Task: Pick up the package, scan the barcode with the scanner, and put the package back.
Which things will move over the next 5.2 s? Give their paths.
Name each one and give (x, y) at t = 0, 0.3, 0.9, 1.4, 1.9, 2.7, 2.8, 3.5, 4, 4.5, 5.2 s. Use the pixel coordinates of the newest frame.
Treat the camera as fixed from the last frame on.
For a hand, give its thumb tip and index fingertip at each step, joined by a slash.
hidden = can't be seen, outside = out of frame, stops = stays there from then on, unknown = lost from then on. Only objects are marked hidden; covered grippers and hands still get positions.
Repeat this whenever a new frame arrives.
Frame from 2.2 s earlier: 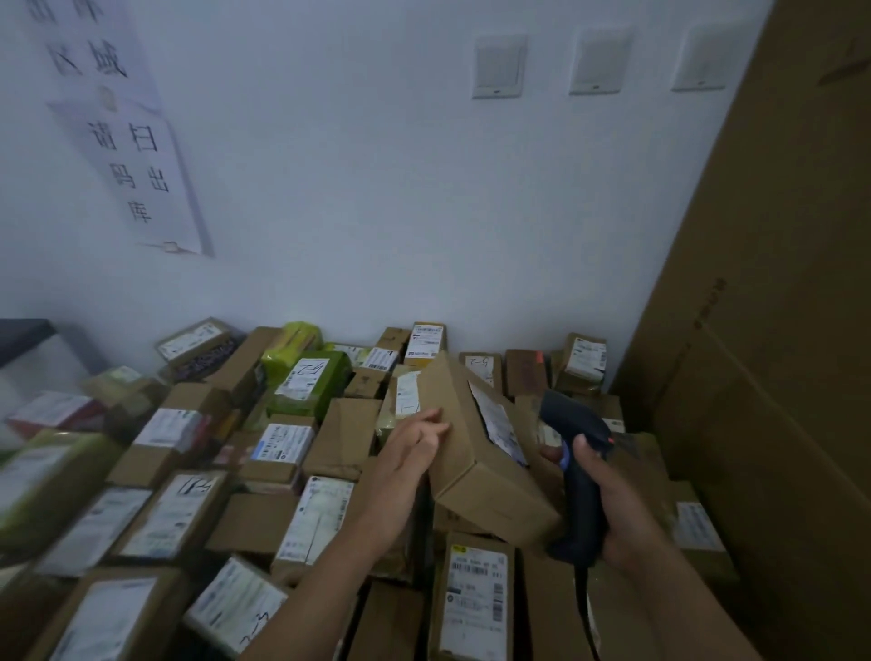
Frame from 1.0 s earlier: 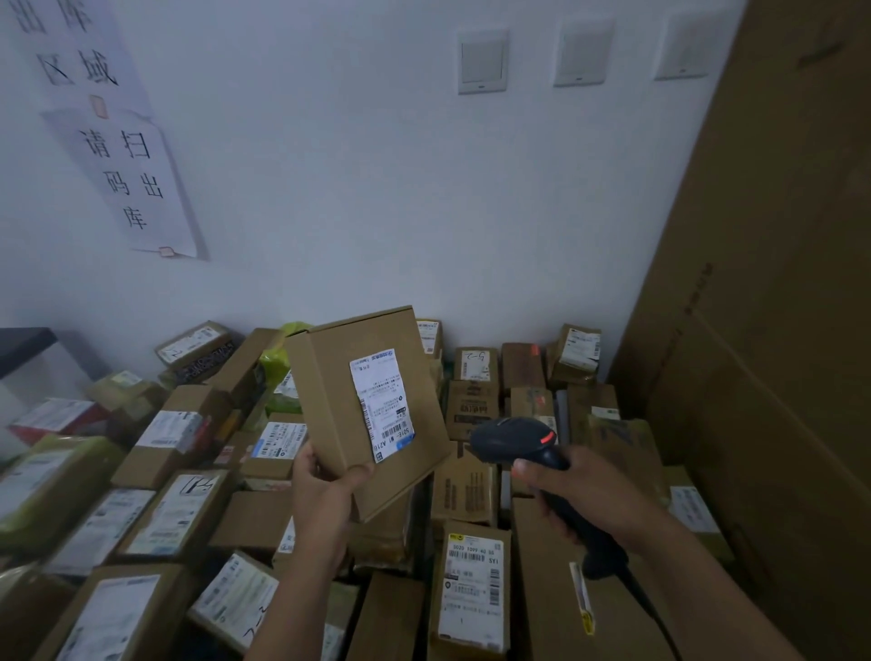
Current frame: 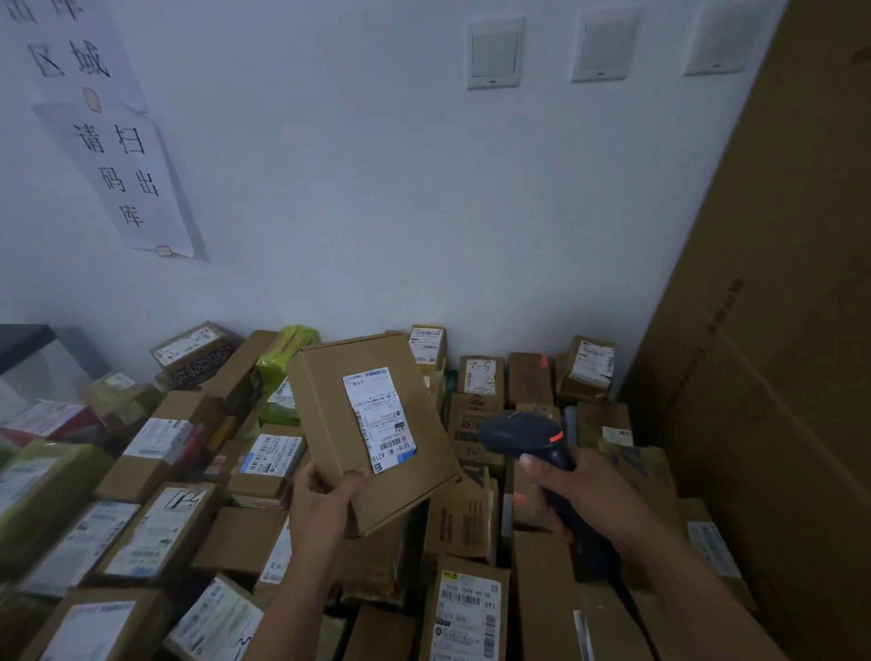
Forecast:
black handheld barcode scanner: (547, 466) (555, 396) (545, 378) (580, 379) (574, 390) (588, 391) (588, 391) (593, 382) (591, 368) (602, 391) (615, 424)
flat cardboard box with blue-cornered label: (374, 427) (408, 419) (398, 417) (367, 404) stops
reddish-brown box with red sticker: (529, 379) (529, 379) (529, 379) (529, 379) (529, 379) (538, 380) (539, 380) (536, 374) (526, 327) (545, 349) (527, 378)
left hand: (363, 469)/(333, 451) (380, 421)/(382, 425) (381, 395)/(361, 380) (499, 380)/(481, 362) (490, 402)/(474, 386) (538, 398)/(517, 359) (533, 394)/(525, 362) (556, 398)/(510, 365) (531, 352)/(519, 327) (530, 384)/(527, 348) (532, 458)/(500, 399)
right hand: (520, 461)/(533, 499) (529, 387)/(541, 420) (523, 372)/(533, 394) (568, 360)/(562, 383) (565, 370)/(557, 393) (580, 369)/(568, 391) (581, 369)/(569, 390) (584, 366)/(575, 387) (583, 353)/(567, 367) (602, 376)/(575, 385) (608, 409)/(582, 409)

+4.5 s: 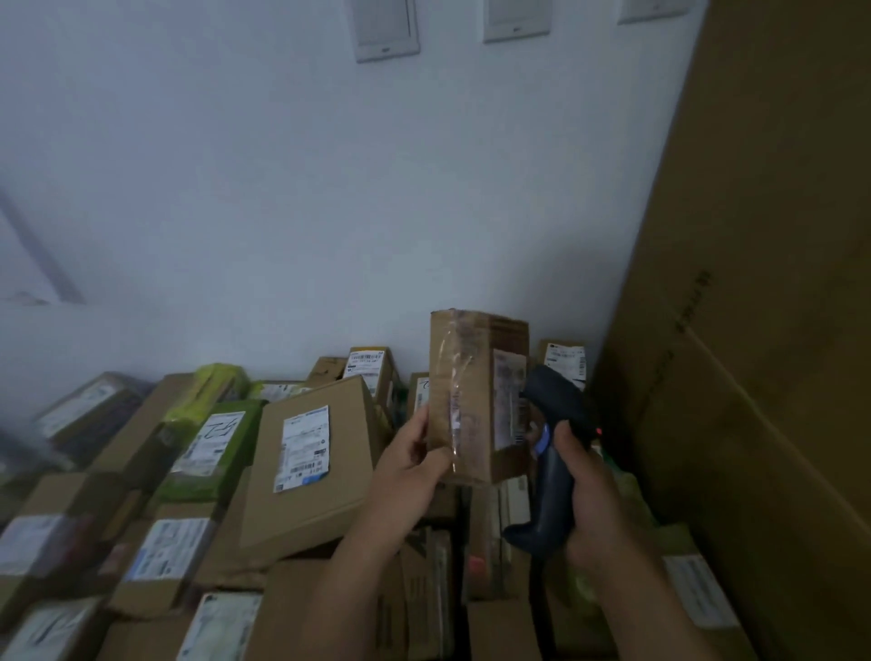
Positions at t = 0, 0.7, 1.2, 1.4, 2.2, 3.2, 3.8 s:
black handheld barcode scanner: (555, 443) (565, 530) (559, 574) (550, 589) (543, 589) (600, 438) (601, 421)
reddish-brown box with red sticker: (478, 395) (435, 485) (317, 487) (305, 485) (328, 496) (523, 391) (492, 368)
left hand: (461, 447)/(456, 395) (462, 572)/(419, 479) (359, 550)/(301, 500) (347, 550)/(292, 503) (364, 562)/(309, 512) (515, 415)/(495, 386) (506, 399)/(466, 372)
right hand: (551, 428)/(524, 431) (549, 521)/(522, 496) (525, 576)/(516, 564) (515, 598)/(515, 588) (506, 592)/(514, 602) (586, 415)/(561, 418) (593, 397)/(573, 418)

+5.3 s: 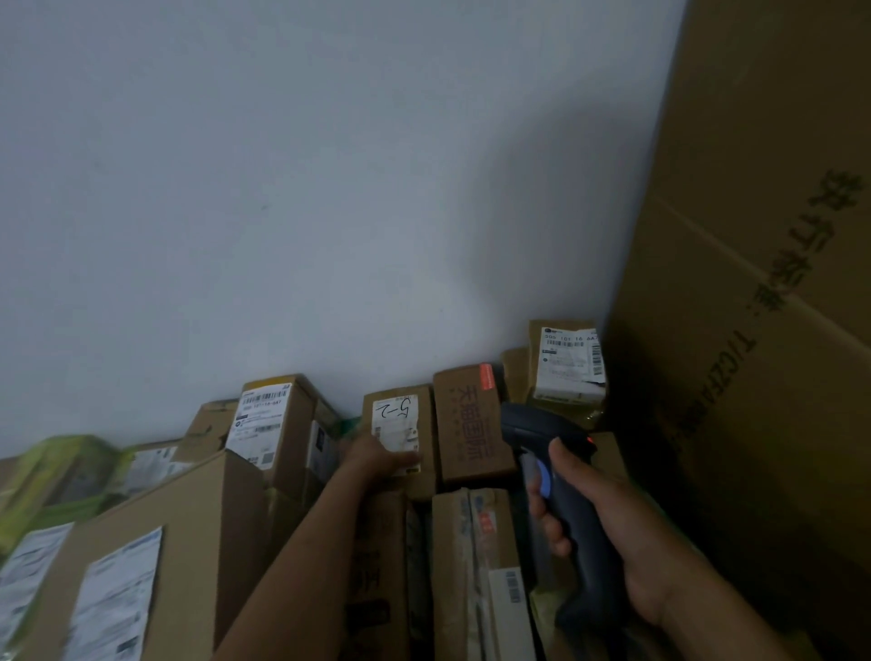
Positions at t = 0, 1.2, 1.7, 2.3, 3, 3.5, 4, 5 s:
black handheld barcode scanner: (559, 480) (554, 485) (570, 520) hidden hidden hidden outside (559, 542)
small cardboard box marked 5-2: (399, 435) (388, 416) (356, 418) outside outside outside (237, 533) (384, 419)
left hand: (418, 460)/(393, 444) (421, 426)/(347, 407) (412, 443)/(304, 389) outside outside outside (247, 623)/(237, 584) (361, 452)/(349, 446)
right hand: (540, 446)/(523, 490) (540, 453)/(521, 497) (539, 479)/(492, 474) unknown

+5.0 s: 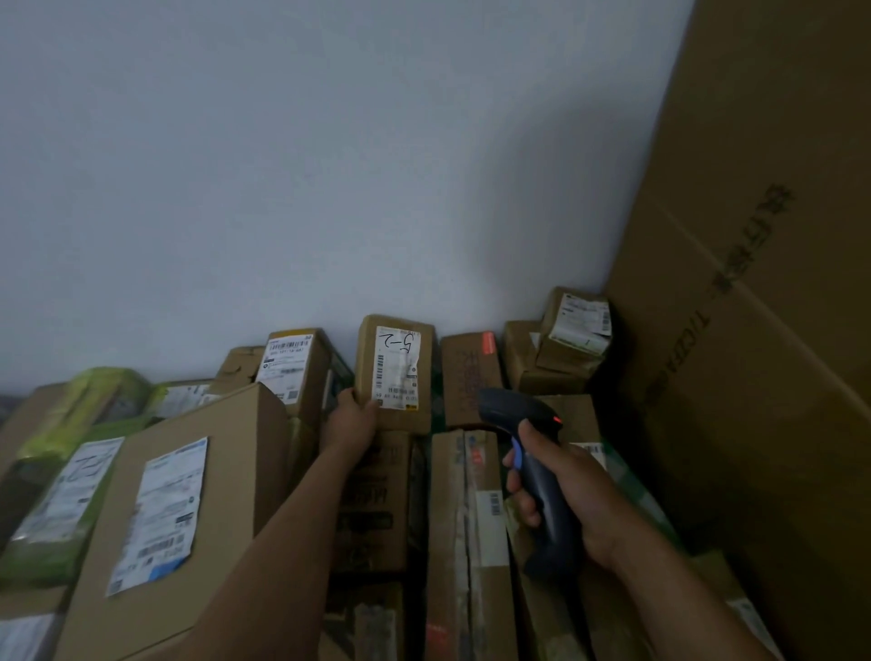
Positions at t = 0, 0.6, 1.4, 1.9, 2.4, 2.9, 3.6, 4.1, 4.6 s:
black handheld barcode scanner: (536, 459) (533, 461) (530, 455) (529, 460) (482, 503) (262, 581) (430, 480) (573, 453) (576, 467)
flat cardboard box with blue-cornered label: (174, 518) (174, 518) (174, 518) (174, 518) (174, 518) (204, 513) (309, 406) (410, 370) (427, 388)
small cardboard box marked 5-2: (395, 372) (399, 377) (405, 377) (403, 387) (393, 394) (393, 394) hidden hidden hidden
left hand: (373, 399)/(361, 394) (389, 402)/(358, 348) (415, 399)/(403, 339) (412, 408)/(396, 362) (311, 440)/(286, 397) (152, 591)/(127, 566) (253, 501)/(258, 482) (443, 421)/(416, 431) (467, 452)/(442, 381)
right hand: (513, 431)/(502, 468) (510, 429)/(499, 468) (509, 426)/(497, 470) (509, 424)/(498, 474) (440, 474)/(448, 516) (203, 577)/(223, 581) (391, 474)/(397, 472) (550, 438)/(534, 457) (556, 443)/(539, 470)

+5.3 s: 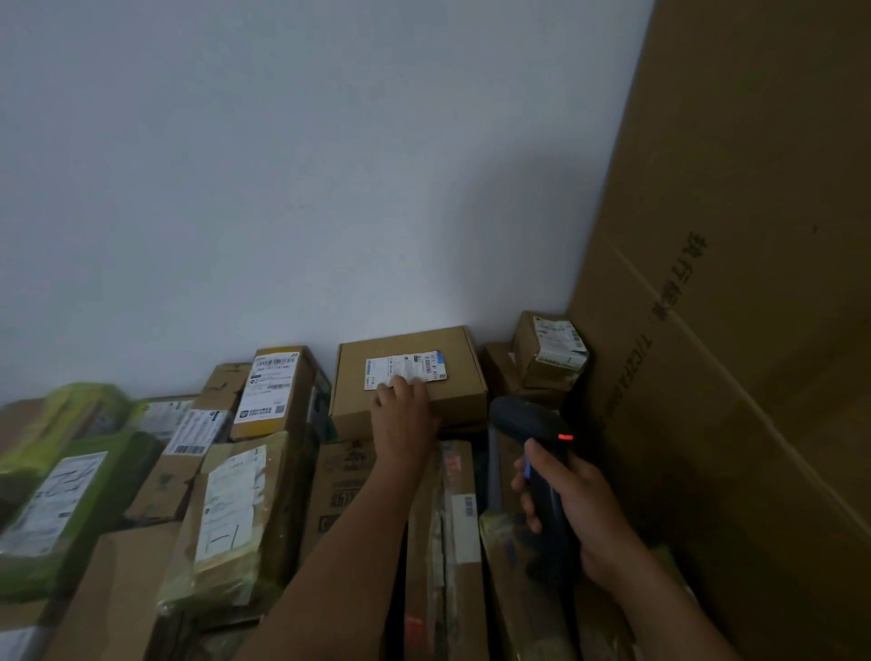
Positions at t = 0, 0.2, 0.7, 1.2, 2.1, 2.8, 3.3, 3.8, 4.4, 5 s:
black handheld barcode scanner: (543, 466) (540, 474) outside hidden hidden hidden hidden hidden hidden hidden
left hand: (437, 414)/(417, 380) (413, 439)/(408, 385) (223, 648)/(206, 567) outside outside unknown
right hand: (525, 447)/(512, 471) (517, 452)/(504, 481) outside unknown

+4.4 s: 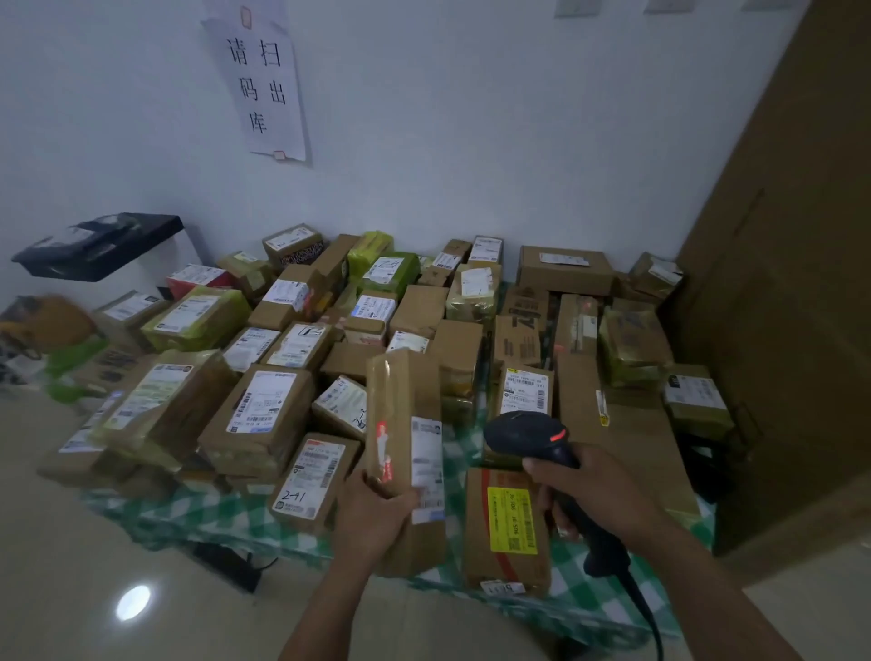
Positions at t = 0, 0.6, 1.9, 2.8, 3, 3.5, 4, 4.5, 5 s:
black handheld barcode scanner: (546, 463) (577, 443) (514, 325) (489, 325) (485, 339) (490, 336) (576, 299) (578, 284) (540, 309)
long cardboard box marked 4-1: (406, 457) (446, 471) (456, 452) stops
small cardboard box with white and yellow label: (457, 348) (457, 348) (459, 326) (402, 314) (398, 319) (405, 323) (499, 303) (535, 308) (511, 311)
left hand: (423, 488)/(384, 472) (467, 502)/(429, 464) (452, 332)/(430, 318) (397, 325)/(379, 309) (392, 333)/(377, 314) (397, 337)/(379, 318) (494, 320)/(470, 288) (532, 320)/(505, 291) (487, 382)/(444, 356)
right hand: (523, 465)/(539, 490) (552, 441)/(561, 466) (498, 320)/(497, 329) (478, 334)/(483, 334) (473, 350)/(476, 338) (477, 351)/(483, 340) (556, 295)/(559, 320) (560, 275)/(561, 292) (524, 306)/(528, 330)

